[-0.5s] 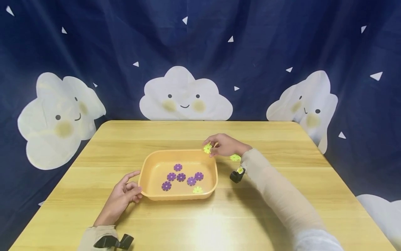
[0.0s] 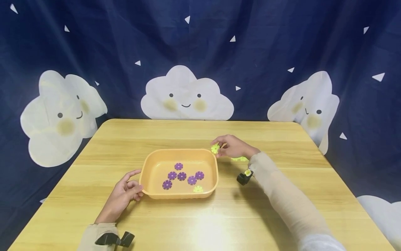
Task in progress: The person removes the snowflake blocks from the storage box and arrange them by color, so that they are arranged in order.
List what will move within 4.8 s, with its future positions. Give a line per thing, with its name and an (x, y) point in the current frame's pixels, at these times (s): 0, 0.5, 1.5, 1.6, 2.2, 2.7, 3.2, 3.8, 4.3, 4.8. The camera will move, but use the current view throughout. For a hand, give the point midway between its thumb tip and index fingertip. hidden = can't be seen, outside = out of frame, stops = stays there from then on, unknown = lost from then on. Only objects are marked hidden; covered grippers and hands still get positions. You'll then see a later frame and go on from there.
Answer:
yellow snowflake block: (215, 149) (222, 150) (235, 151) (238, 152) (246, 152) (251, 153) (256, 154) (261, 155) (265, 155) (267, 156)
right hand: (213, 149) (220, 151) (235, 152) (237, 153) (245, 153) (251, 155) (256, 155) (261, 156) (265, 155) (267, 157)

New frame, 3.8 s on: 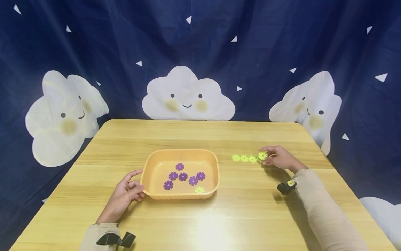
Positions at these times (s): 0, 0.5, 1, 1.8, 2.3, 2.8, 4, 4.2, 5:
right hand: (262, 156) (266, 156) (269, 157) (268, 160) (268, 160) (265, 157) (245, 147) (241, 147) (220, 144)

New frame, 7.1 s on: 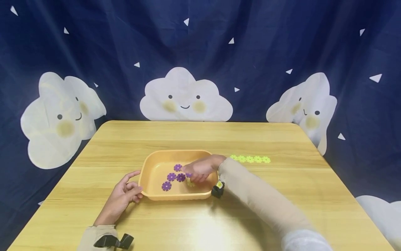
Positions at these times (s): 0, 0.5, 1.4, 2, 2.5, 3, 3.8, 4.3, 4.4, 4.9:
yellow snowflake block: (190, 182) (182, 175) (183, 174) (183, 175) (184, 173) (181, 170) (180, 168) (184, 164) (185, 163) (191, 159)
right hand: (182, 171) (175, 164) (179, 173) (183, 177) (185, 175) (180, 171) (177, 170) (182, 167) (183, 166) (190, 161)

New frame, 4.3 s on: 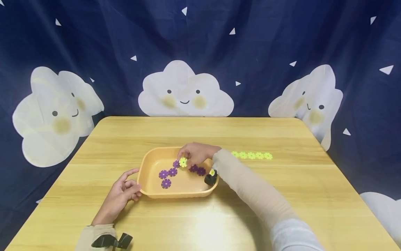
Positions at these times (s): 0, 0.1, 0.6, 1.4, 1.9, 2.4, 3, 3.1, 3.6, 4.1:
yellow snowflake block: (183, 162) (184, 160) (191, 156) (209, 149) (219, 143) (235, 143) (248, 144) (250, 144) (255, 146) (254, 145)
right hand: (181, 165) (183, 163) (189, 159) (207, 150) (218, 144) (234, 144) (248, 143) (249, 144) (255, 146) (255, 146)

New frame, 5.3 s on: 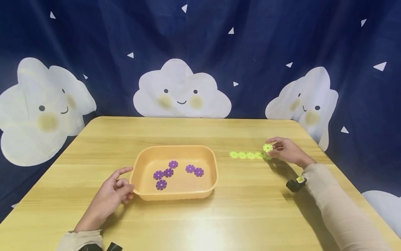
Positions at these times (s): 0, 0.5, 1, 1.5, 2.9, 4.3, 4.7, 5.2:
yellow snowflake block: (268, 148) (271, 148) (273, 151) (273, 151) (275, 154) stops
right hand: (268, 149) (271, 149) (274, 152) (275, 153) (268, 148) (221, 141) (211, 143) (199, 147)

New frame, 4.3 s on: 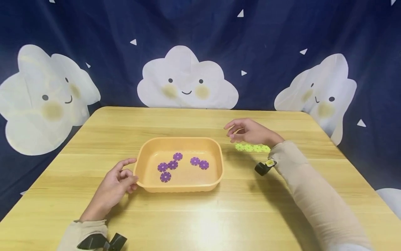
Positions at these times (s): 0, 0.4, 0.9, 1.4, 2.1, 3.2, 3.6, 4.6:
purple snowflake block: (178, 156) (178, 156) (178, 156) (178, 156) (178, 156) (182, 163) (182, 164) (179, 157)
right hand: (227, 134) (217, 137) (203, 141) (191, 148) (176, 154) (179, 166) (181, 167) (179, 160)

